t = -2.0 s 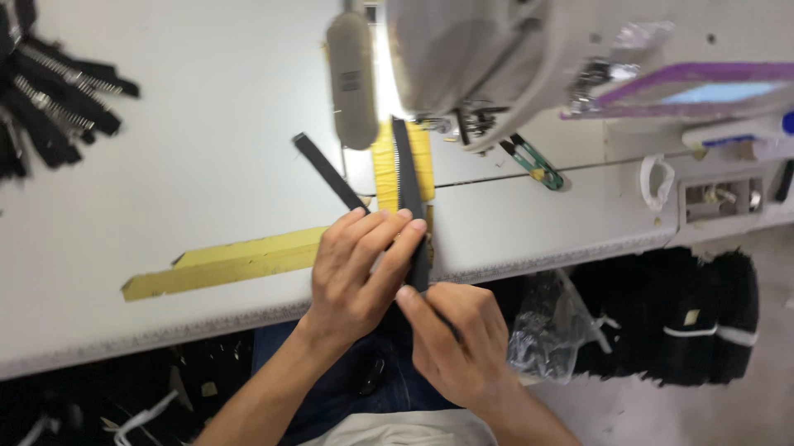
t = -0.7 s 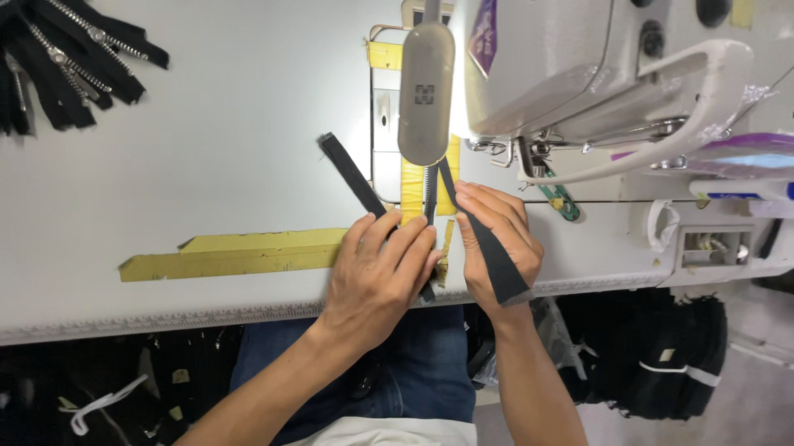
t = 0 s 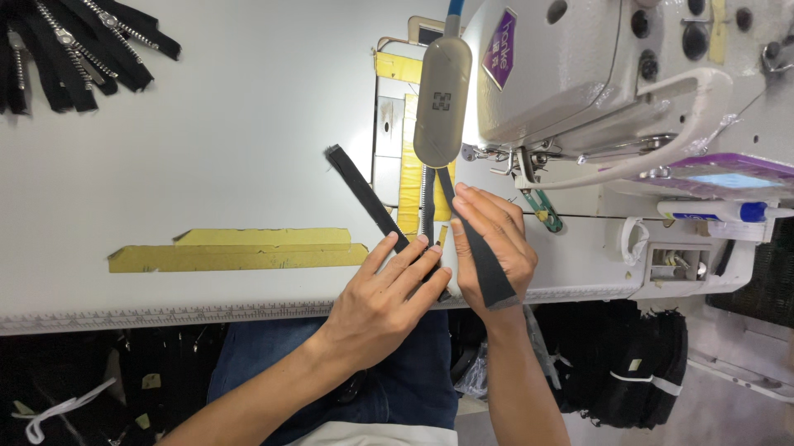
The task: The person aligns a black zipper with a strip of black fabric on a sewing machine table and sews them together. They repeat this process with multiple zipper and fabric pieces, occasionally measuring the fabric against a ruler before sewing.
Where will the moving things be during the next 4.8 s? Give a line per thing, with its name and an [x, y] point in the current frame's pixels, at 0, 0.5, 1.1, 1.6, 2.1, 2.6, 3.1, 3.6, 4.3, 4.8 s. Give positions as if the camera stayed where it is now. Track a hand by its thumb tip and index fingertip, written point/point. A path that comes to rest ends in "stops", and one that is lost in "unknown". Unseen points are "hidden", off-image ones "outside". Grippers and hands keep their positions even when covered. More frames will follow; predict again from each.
black zipper with metal teeth: [427, 206] [426, 211] [408, 244] [384, 176] [393, 182] [424, 219] [419, 220] [425, 215] [428, 200] [423, 202]
black fabric strip: [469, 229] [443, 233] [438, 213] [443, 218] [447, 210] [435, 212] [431, 215] [436, 214] [438, 204] [434, 205]
left hand: [430, 280]/[443, 274] [423, 277]/[431, 275] [414, 193]/[424, 180] [438, 208]/[444, 207] [443, 210]/[449, 210] [414, 199]/[421, 185] [412, 182]/[427, 171] [413, 180]/[432, 168] [409, 169]/[414, 155] [389, 245]/[405, 223]
right hand: [456, 215]/[454, 199] [437, 227]/[427, 212] [434, 227]/[428, 209] [452, 232]/[439, 221] [466, 211]/[468, 191] [436, 202]/[430, 181] [441, 209]/[426, 183] [449, 207]/[431, 184] [455, 180]/[434, 166] [432, 245]/[430, 231]

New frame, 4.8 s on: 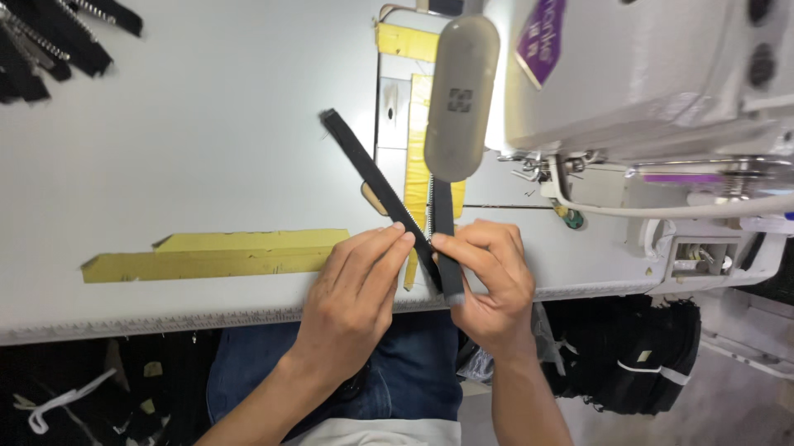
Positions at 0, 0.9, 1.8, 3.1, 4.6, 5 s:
black zipper with metal teeth: [431, 208] [438, 208] [430, 185] [433, 234] [434, 196] [419, 213]
black fabric strip: [443, 211] [455, 215] [438, 185] [446, 243] [443, 182] [446, 197]
left hand: [392, 257]/[409, 233] [457, 249]/[465, 244] [419, 272]/[431, 259] [437, 205]/[457, 179] [421, 136]/[433, 118] [411, 136]/[412, 133]
right hand: [440, 256]/[438, 240] [449, 216]/[450, 202] [439, 227]/[433, 211] [460, 240]/[438, 218] [434, 230]/[432, 209] [441, 245]/[440, 205]

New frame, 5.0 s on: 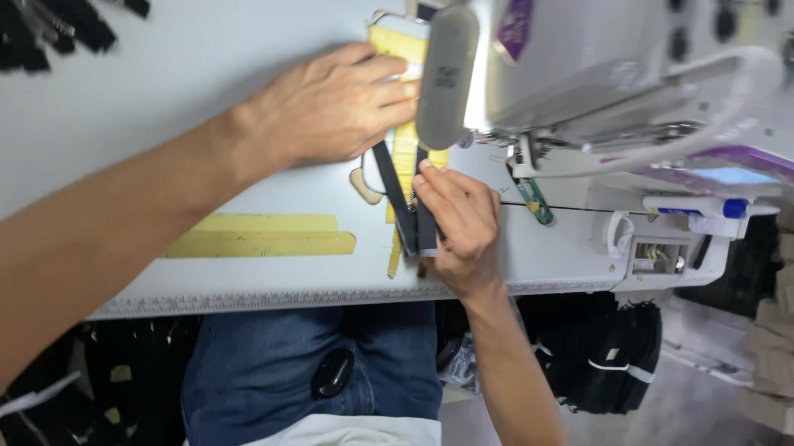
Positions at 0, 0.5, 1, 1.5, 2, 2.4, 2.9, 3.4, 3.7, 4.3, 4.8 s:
black zipper with metal teeth: [397, 188] [417, 186] [415, 191] [374, 82] [392, 133] [384, 84] [380, 82] [381, 86] [382, 88] [390, 56] outside
black fabric strip: [423, 173] [432, 198] [426, 207] [423, 184] [441, 163] [428, 189] [432, 200] [428, 194] [431, 195] [440, 169] [441, 154]
left hand: [391, 118]/[392, 115] [403, 147]/[431, 133] [388, 164]/[427, 143] [374, 163]/[400, 128] [408, 209]/[424, 188] [409, 197]/[419, 189] [409, 183]/[403, 174] [390, 157]/[413, 150] [395, 159]/[425, 143] [399, 148]/[403, 131] [421, 152]/[436, 135]
right hand: [417, 213]/[417, 179] [452, 193]/[431, 167] [455, 197]/[428, 161] [438, 162]/[410, 136] [446, 190]/[447, 170] [428, 185]/[423, 180] [444, 184]/[427, 181] [455, 191]/[426, 180] [453, 184]/[426, 175] [438, 159]/[433, 147] [427, 172]/[427, 165]

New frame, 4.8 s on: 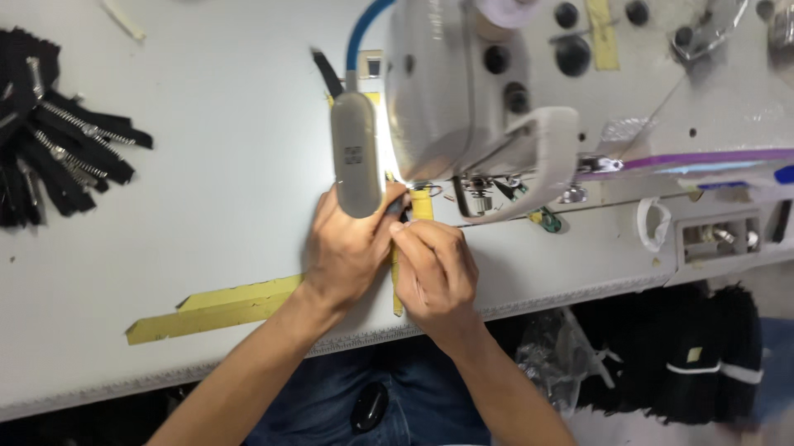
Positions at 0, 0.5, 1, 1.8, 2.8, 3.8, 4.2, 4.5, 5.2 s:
black zipper with metal teeth: [333, 84] [402, 217] [337, 118] [349, 139] [334, 109] [371, 208] [376, 210] [377, 211] [386, 213]
black fabric strip: [406, 211] [418, 205] [429, 200] [425, 194] [395, 190] [401, 207] [402, 206] [400, 204] [383, 64]
left hand: [397, 206]/[405, 190] [388, 199]/[389, 205] [399, 216]/[373, 220] [398, 211]/[392, 200] [384, 186]/[373, 177] [373, 171]/[370, 173] [364, 187]/[369, 190] [353, 177]/[366, 185] [356, 52]/[369, 63]
right hand: [399, 228]/[391, 227] [436, 234]/[434, 231] [419, 194]/[414, 184] [410, 189]/[408, 186] [399, 212]/[391, 198] [404, 210]/[394, 196] [406, 209]/[396, 192] [402, 210]/[392, 189] [400, 227]/[380, 206]

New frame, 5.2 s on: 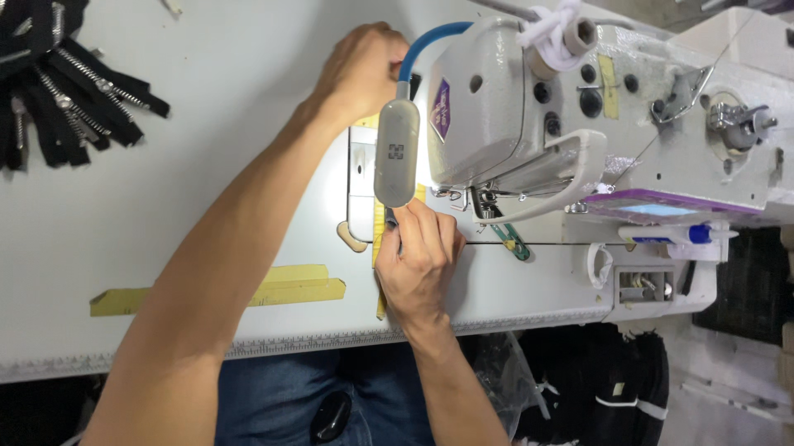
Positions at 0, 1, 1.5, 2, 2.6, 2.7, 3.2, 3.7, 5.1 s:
black zipper with metal teeth: [391, 217] [396, 188] [389, 184] [393, 189] [384, 220] [387, 215] stops
black fabric strip: [414, 84] [404, 189] [393, 185] [397, 189] [395, 206] [398, 214] [407, 204] [401, 216] [396, 220]
left hand: [385, 70]/[396, 82] [415, 139]/[406, 153] unknown
right hand: [406, 229]/[393, 207] [400, 227]/[384, 215] [410, 227]/[393, 216] [408, 226]/[390, 214] [417, 224]/[397, 204] [421, 225]/[401, 206] [416, 220]/[435, 199] [425, 228]/[405, 208] [415, 226]/[398, 206]

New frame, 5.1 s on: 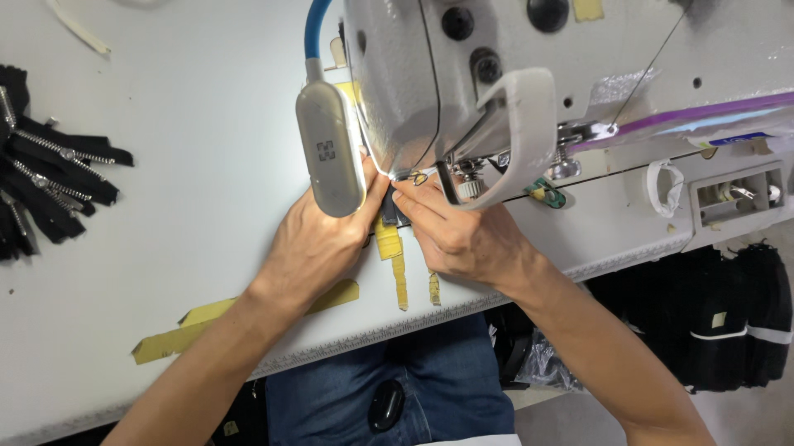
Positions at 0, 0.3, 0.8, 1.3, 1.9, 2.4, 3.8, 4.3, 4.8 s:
black zipper with metal teeth: [390, 204] [382, 194] [382, 171] [387, 173] [384, 180] [374, 157] [324, 60] [287, 51] [211, 311]
black fabric strip: [399, 208] [390, 198] [390, 170] [393, 174] [391, 184] [392, 190] [353, 55] [297, 45] [212, 296]
left hand: [359, 191]/[381, 168] [362, 189]/[379, 162] [372, 215]/[385, 167] [366, 214]/[382, 178] [374, 198]/[383, 174] [368, 196]/[385, 175] [316, 167]/[345, 132] [298, 98]/[276, 68] [159, 359]/[143, 350]
right hand: [422, 209]/[397, 192] [419, 196]/[398, 191] [386, 223]/[387, 179] [383, 228]/[396, 183] [387, 225]/[396, 195] [397, 220]/[395, 197] [406, 204]/[414, 185] [416, 204]/[417, 183] [325, 299]/[308, 276]

